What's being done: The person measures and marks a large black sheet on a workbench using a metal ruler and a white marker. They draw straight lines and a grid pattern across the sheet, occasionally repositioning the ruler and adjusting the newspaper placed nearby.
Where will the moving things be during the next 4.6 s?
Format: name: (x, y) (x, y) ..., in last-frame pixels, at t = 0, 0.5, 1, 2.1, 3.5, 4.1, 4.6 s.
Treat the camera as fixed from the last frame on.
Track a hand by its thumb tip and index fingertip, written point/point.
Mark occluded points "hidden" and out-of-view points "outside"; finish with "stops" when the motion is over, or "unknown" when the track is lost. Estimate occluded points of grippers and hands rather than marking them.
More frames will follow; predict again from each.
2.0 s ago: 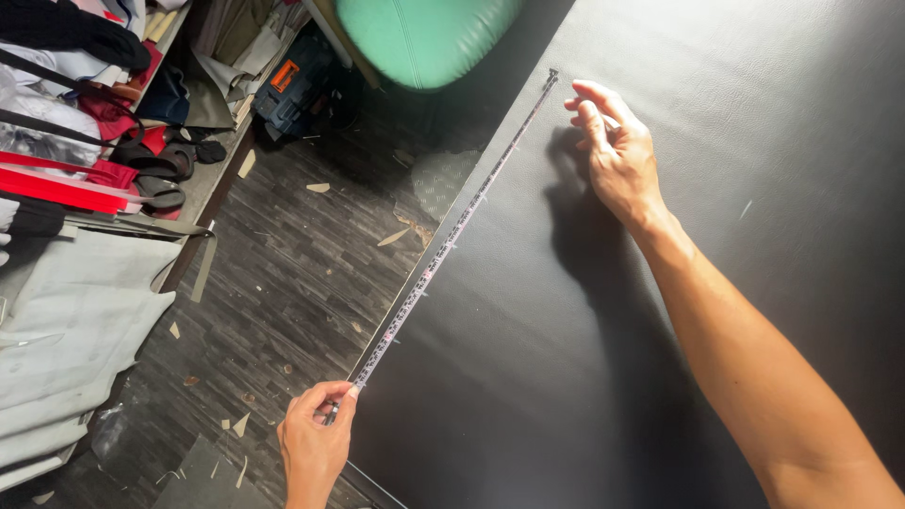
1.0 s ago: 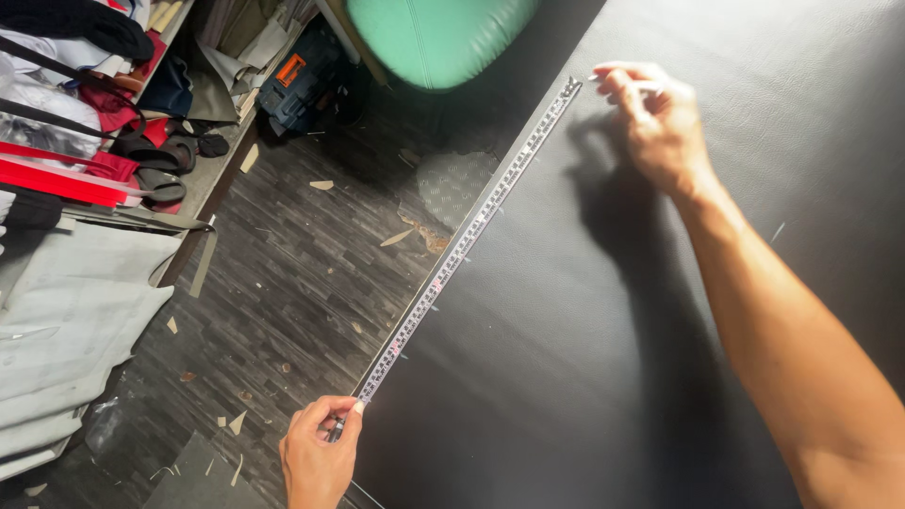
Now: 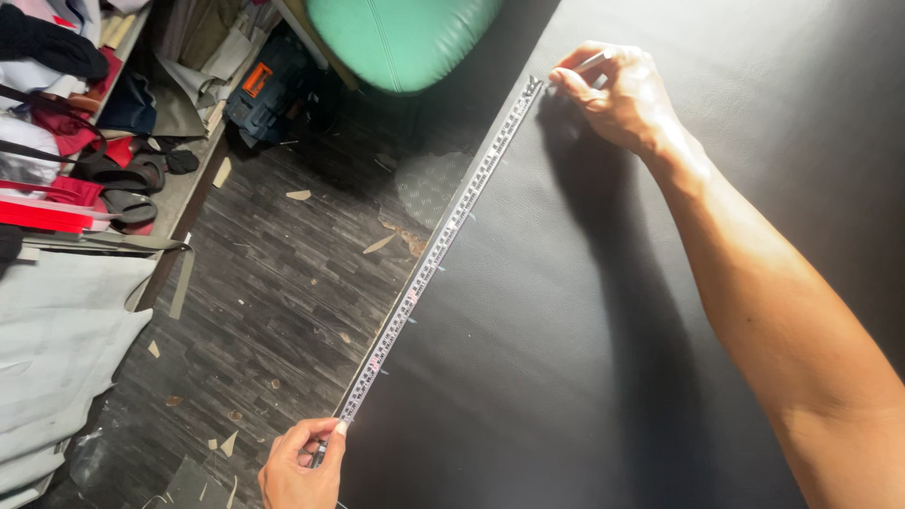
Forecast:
tape measure with black case: (433, 259) (435, 259) (439, 260) (654, 315) (619, 311) (621, 308) (610, 311)
white marker: (581, 68) (578, 66) (649, 156) (811, 224) (874, 141) (847, 141) (849, 142)
left hand: (343, 431)/(336, 424) (345, 428)/(338, 421) (365, 412)/(360, 408) (572, 473)/(566, 473) (566, 483)/(562, 485) (566, 483)/(563, 483) (552, 481)/(552, 481)
right hand: (556, 77)/(558, 78) (558, 73)/(563, 72) (624, 147)/(618, 135) (816, 237)/(784, 210) (856, 142)/(835, 138) (827, 146)/(812, 147) (827, 143)/(816, 143)

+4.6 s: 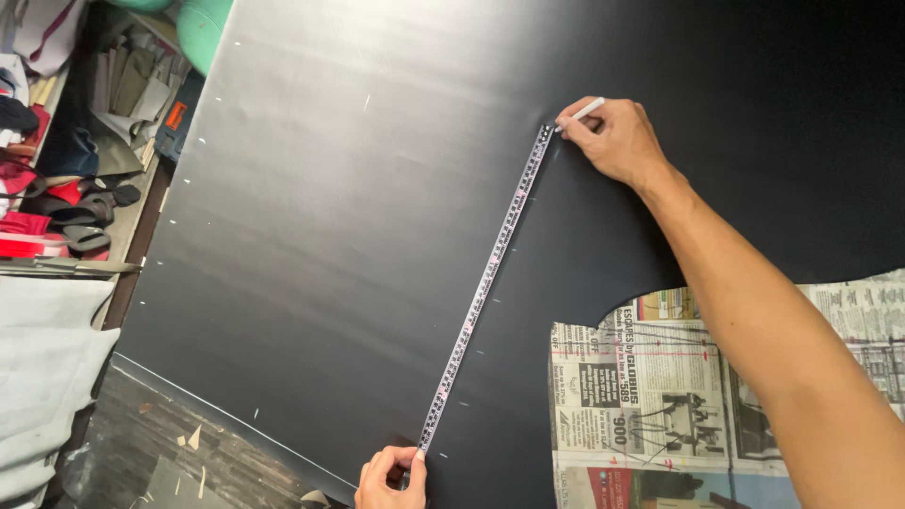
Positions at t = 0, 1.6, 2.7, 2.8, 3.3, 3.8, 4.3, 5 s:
tape measure with black case: (481, 294) (654, 380) outside (778, 498) stops
white marker: (581, 113) outside outside outside outside outside outside outside
long metal ruler: hidden outside outside outside outside (656, 351) (443, 333) (484, 289)
left hand: (419, 455)/(417, 455) (535, 413)/(518, 389) outside outside (511, 364)/(513, 341) (416, 328)/(418, 301) (524, 238)/(528, 192) (547, 257)/(561, 212)
right hand: (562, 117)/(562, 118) outside outside outside outside outside (368, 486)/(402, 488) (383, 484)/(409, 483)

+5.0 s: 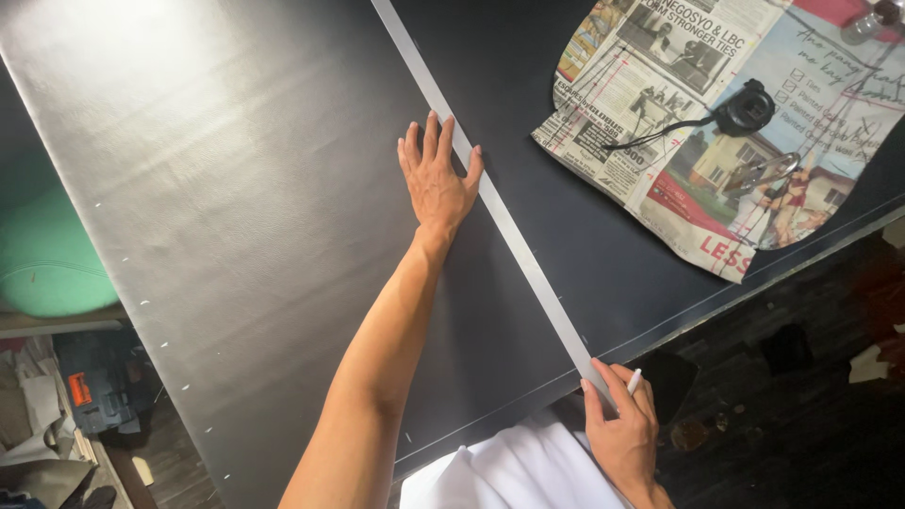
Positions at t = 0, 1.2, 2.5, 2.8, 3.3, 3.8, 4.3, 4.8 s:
white marker: (631, 386) (635, 386) (624, 267) (564, 239) (452, 112) (498, 184) (626, 411) (475, 463)
long metal ruler: (474, 170) (481, 182) (473, 169) (461, 154) (425, 137) (446, 166) (445, 276) (302, 344)
left hand: (476, 152)/(449, 119) (472, 154)/(444, 122) (496, 209)/(442, 122) (495, 210)/(443, 119) (500, 212)/(441, 125) (501, 221)/(437, 133) (474, 260)/(403, 192) (337, 296)/(269, 237)
right hand: (585, 387)/(595, 362) (587, 384)/(597, 364) (629, 289)/(623, 247) (560, 244)/(555, 221) (461, 113)/(456, 109) (518, 186)/(508, 180) (612, 436)/(609, 411) (460, 494)/(456, 460)

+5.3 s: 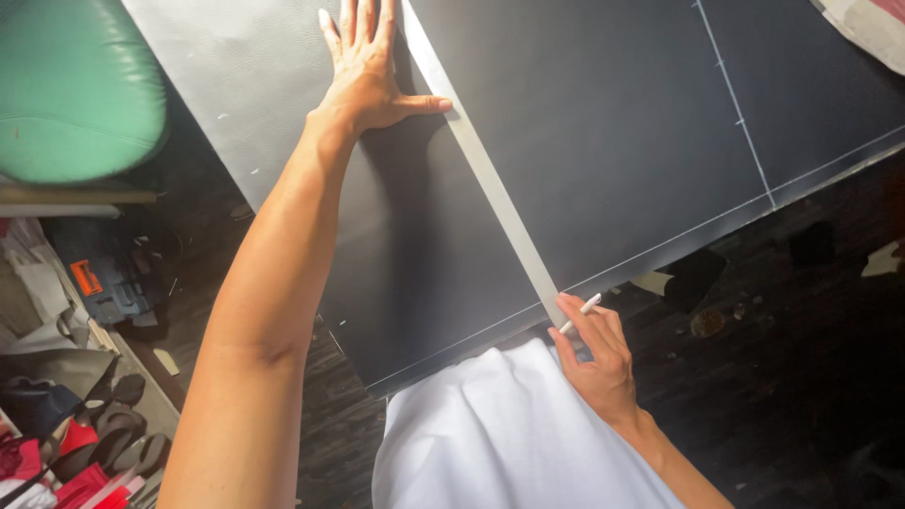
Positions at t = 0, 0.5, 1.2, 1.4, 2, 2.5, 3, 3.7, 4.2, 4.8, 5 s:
white marker: (580, 314) (573, 312) (574, 304) (568, 305) (570, 307) (576, 305) (491, 117) outside (670, 350) (756, 121) outside
long metal ruler: (455, 120) (453, 109) (451, 98) (456, 99) (461, 99) (460, 99) (455, 96) (436, 107) (482, 107) (440, 88) (374, 50)
left hand: (448, 115)/outside (447, 109)/outside (456, 112)/outside (459, 109)/outside (461, 102)/outside (462, 107)/outside (460, 109)/outside (468, 158)/(394, 52) (495, 139)/(435, 22) (342, 70)/(286, 81) (290, 78)/(243, 110)
right hand: (553, 333)/(561, 297) (547, 329)/(550, 300) (550, 320)/(551, 290) (542, 322)/(545, 289) (545, 323)/(548, 291) (549, 323)/(553, 289) (514, 150)/(500, 110) outside (641, 341)/(634, 332) (712, 155)/(726, 136) outside

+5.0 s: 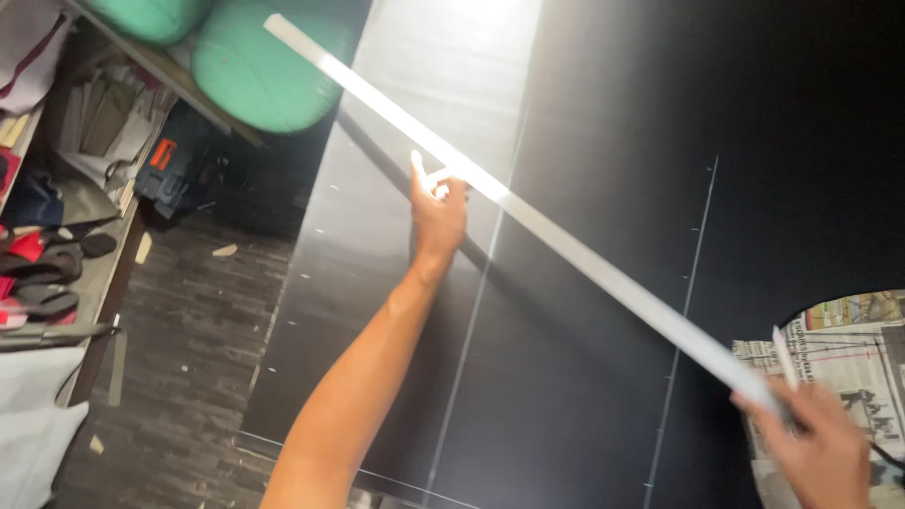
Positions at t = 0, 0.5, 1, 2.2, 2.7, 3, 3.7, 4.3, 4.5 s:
white marker: (785, 359) (793, 209) (781, 202) (780, 200) (782, 201) (780, 199) (755, 143) (514, 136) (442, 117)
long metal ruler: (520, 212) (559, 175) (569, 173) (576, 171) (577, 172) (579, 172) (541, 152) (515, 154) (506, 154)
left hand: (458, 177)/(412, 154) (450, 162)/(413, 143) (455, 153)/(415, 138) (494, 158)/(411, 128) (498, 159)/(412, 132) (501, 157)/(413, 130) (510, 146)/(412, 120) (502, 155)/(415, 142) (510, 165)/(426, 136)
right hand: (748, 405)/(771, 386) (762, 258)/(780, 228) (765, 237)/(765, 227) (765, 231)/(761, 223) (769, 235)/(764, 223) (764, 233)/(760, 223) (767, 172)/(757, 148) (529, 134)/(516, 133) (452, 122)/(441, 117)

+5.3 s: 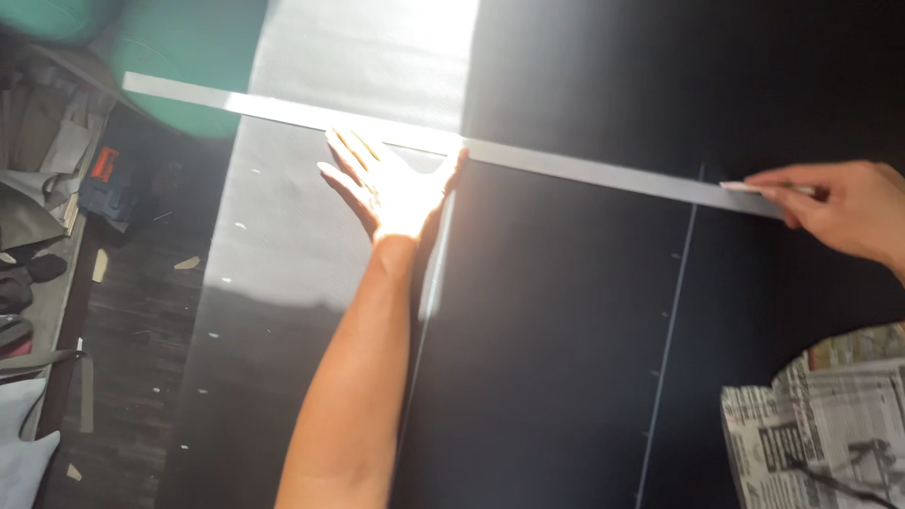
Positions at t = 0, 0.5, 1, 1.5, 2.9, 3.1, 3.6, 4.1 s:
white marker: (764, 188) (784, 230) (771, 261) (768, 258) (760, 249) (700, 207) (481, 219) (325, 175)
long metal ruler: (488, 153) (510, 200) (520, 231) (507, 231) (503, 222) (488, 222) (463, 232) (512, 238)
left hand: (465, 149)/(349, 126) (428, 188)/(339, 154) (421, 219)/(344, 194) (426, 229)/(343, 207) (451, 221)/(342, 193) (448, 229)/(347, 201) (449, 237)/(341, 216) (456, 253)/(389, 209)
right hand: (764, 189)/(745, 181) (761, 272)/(768, 248) (750, 297)/(751, 282) (756, 293)/(749, 282) (738, 285)/(737, 267) (705, 239)/(699, 203) (511, 230)/(486, 214) (388, 197)/(376, 186)

